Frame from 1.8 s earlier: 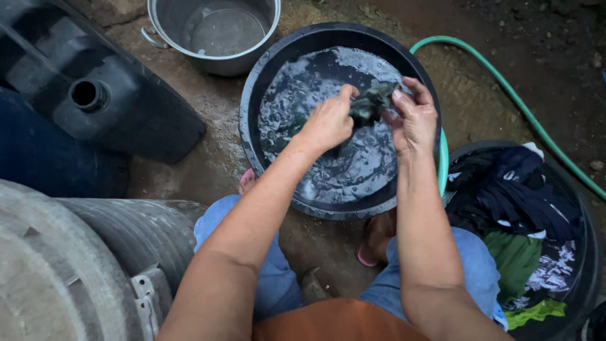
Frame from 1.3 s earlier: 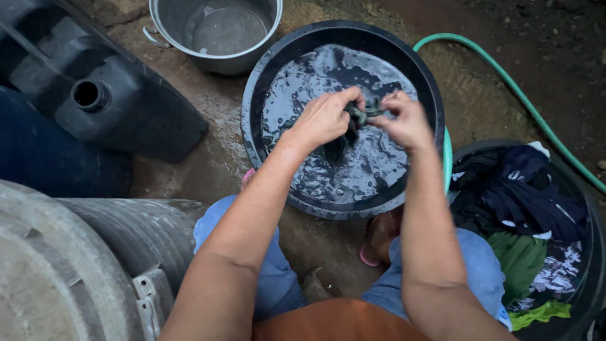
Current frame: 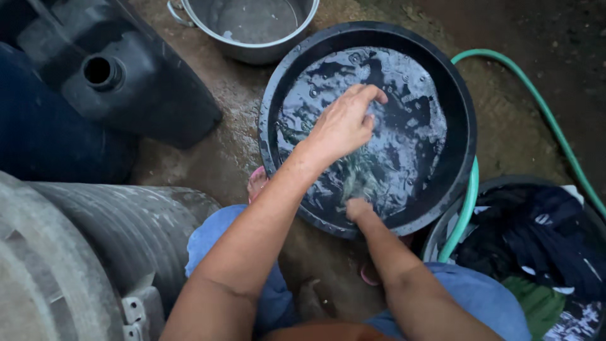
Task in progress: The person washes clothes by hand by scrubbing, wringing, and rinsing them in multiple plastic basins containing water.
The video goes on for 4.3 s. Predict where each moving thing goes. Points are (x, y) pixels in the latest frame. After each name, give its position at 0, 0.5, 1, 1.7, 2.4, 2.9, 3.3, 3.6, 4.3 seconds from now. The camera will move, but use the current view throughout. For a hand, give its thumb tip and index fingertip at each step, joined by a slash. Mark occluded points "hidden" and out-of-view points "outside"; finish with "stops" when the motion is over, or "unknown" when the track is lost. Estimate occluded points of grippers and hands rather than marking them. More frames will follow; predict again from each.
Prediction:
dark green patterned garment: (354, 180) (407, 166) (547, 149) (460, 138) (440, 132) (442, 132) (402, 141) (409, 157) (363, 197)
left hand: (369, 118)/(382, 101) (393, 179)/(397, 100) (401, 160)/(403, 137) (460, 141)/(475, 108) (366, 122)/(378, 123) (364, 105)/(393, 107) (365, 109)/(395, 85) (382, 110)/(390, 114) (387, 183)/(376, 177)
right hand: (349, 212)/(346, 206) (476, 130)/(476, 120) outside (387, 179)/(410, 148) (486, 129)/(480, 121) (479, 137)/(470, 122) (501, 172)/(419, 145) (446, 148)/(444, 144) (327, 235)/(315, 225)

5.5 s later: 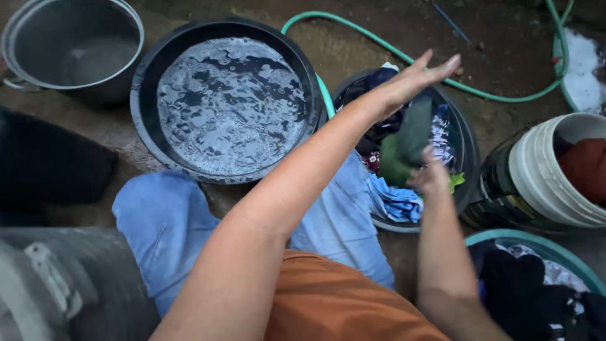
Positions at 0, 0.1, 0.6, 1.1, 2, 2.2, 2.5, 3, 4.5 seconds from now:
left hand: (448, 69)/(431, 53) (444, 76)/(438, 63) (453, 104)/(441, 97) (437, 74)/(434, 78) (482, 153)/(464, 145) (474, 143)/(471, 154) (451, 128)/(438, 135) (431, 128)/(424, 133) (368, 187)/(380, 161)
right hand: (435, 144)/(427, 147) (414, 160)/(422, 162) (443, 152)/(441, 148) (484, 153)/(484, 146) (484, 174)/(474, 167) (465, 166)/(458, 161) (461, 168)/(454, 163) (437, 164)/(436, 160) (373, 195)/(412, 184)

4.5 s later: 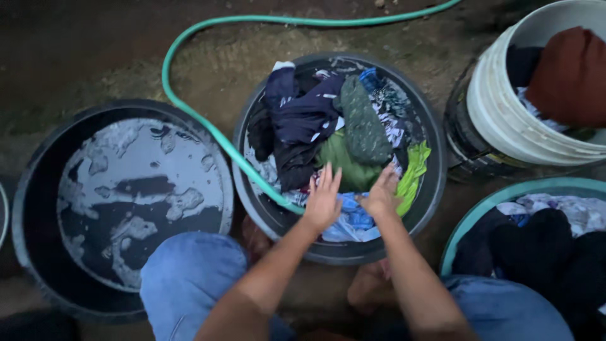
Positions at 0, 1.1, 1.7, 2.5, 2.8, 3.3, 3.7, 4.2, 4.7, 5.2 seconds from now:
light blue garment: (351, 219) (346, 210) (388, 194) (435, 197) (386, 152) (347, 219) (406, 214) (391, 203) (332, 211) (336, 215)
left hand: (341, 201)/(339, 168) (318, 221)/(320, 197) (352, 192)/(357, 156) (427, 203)/(448, 161) (370, 159)/(364, 103) (371, 226)/(378, 172) (412, 223)/(413, 160) (349, 201)/(354, 155) (332, 239)/(339, 199) (331, 220)/(339, 204)
right hand: (354, 199)/(390, 167) (343, 216)/(342, 208) (411, 205)/(405, 173) (361, 211)/(368, 180) (393, 176)/(390, 161) (383, 208)/(372, 190) (388, 213)/(388, 174) (413, 191)/(416, 173) (359, 222)/(353, 201) (355, 220)/(354, 209)

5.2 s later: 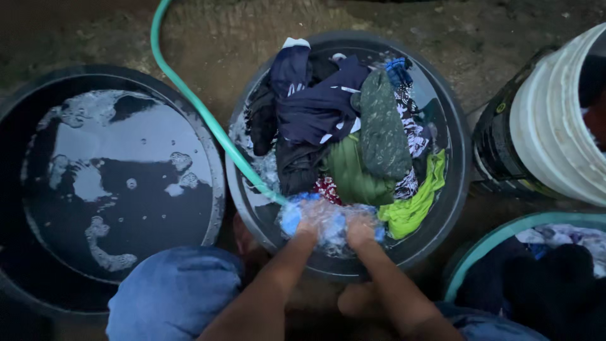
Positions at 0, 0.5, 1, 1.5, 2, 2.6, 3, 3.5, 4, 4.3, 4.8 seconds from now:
light blue garment: (331, 220) (328, 215) hidden (441, 253) (512, 250) (431, 176) (466, 183) (471, 198) (458, 209) (420, 260) (383, 262)
left hand: (325, 222)/(335, 205) (329, 242)/(331, 196) (342, 223)/(310, 159) (363, 160)/(359, 138) (497, 203)/(511, 177) (339, 143)/(346, 120) (339, 142)/(393, 134) (390, 87)/(411, 80) (398, 90)/(410, 105) (417, 128)/(418, 146) (406, 186)/(396, 182)
right hand: (351, 225)/(350, 213) (351, 210)/(349, 196) outside (483, 206)/(504, 179) (377, 185)/(403, 165) (490, 117)/(478, 96) (486, 98)/(477, 69) (489, 252)/(444, 185) (483, 173)/(497, 161) (412, 244)/(429, 238) (344, 284)/(343, 270)

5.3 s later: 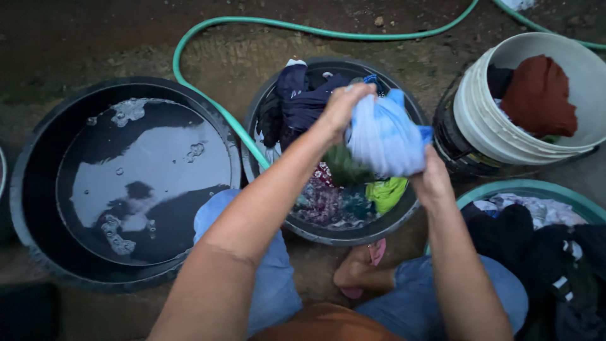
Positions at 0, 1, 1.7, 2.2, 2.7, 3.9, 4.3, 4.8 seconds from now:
light blue garment: (386, 134) hidden (497, 87) stops
maroon floral garment: (322, 189) (322, 189) (322, 189) (312, 188) (322, 192) (378, 191) (357, 187) (362, 189)
left hand: (371, 94)/(374, 103) (380, 88)/(368, 71) (369, 96)/(356, 82) (356, 133)/(339, 118) (355, 134)/(345, 121) (369, 184)/(369, 154) (363, 176)/(363, 158) (365, 173)/(364, 158)

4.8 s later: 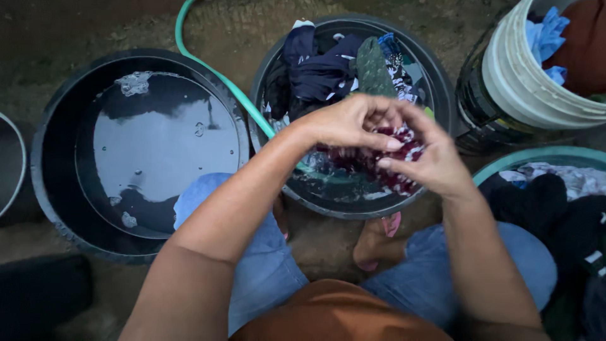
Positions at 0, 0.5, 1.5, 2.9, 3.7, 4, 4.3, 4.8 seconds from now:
maroon floral garment: (390, 154) (341, 176) (518, 106) (373, 99) (384, 85) (369, 106) (351, 143) (360, 172)
left hand: (390, 143)/(389, 128) (365, 146)/(359, 122) (411, 140)/(421, 105) (366, 79)/(361, 97) (395, 77)/(380, 60) (384, 69)/(385, 77) (407, 107)/(397, 128) (399, 151)/(385, 154)
right hand: (384, 163)/(402, 103) (337, 189)/(336, 169) unknown

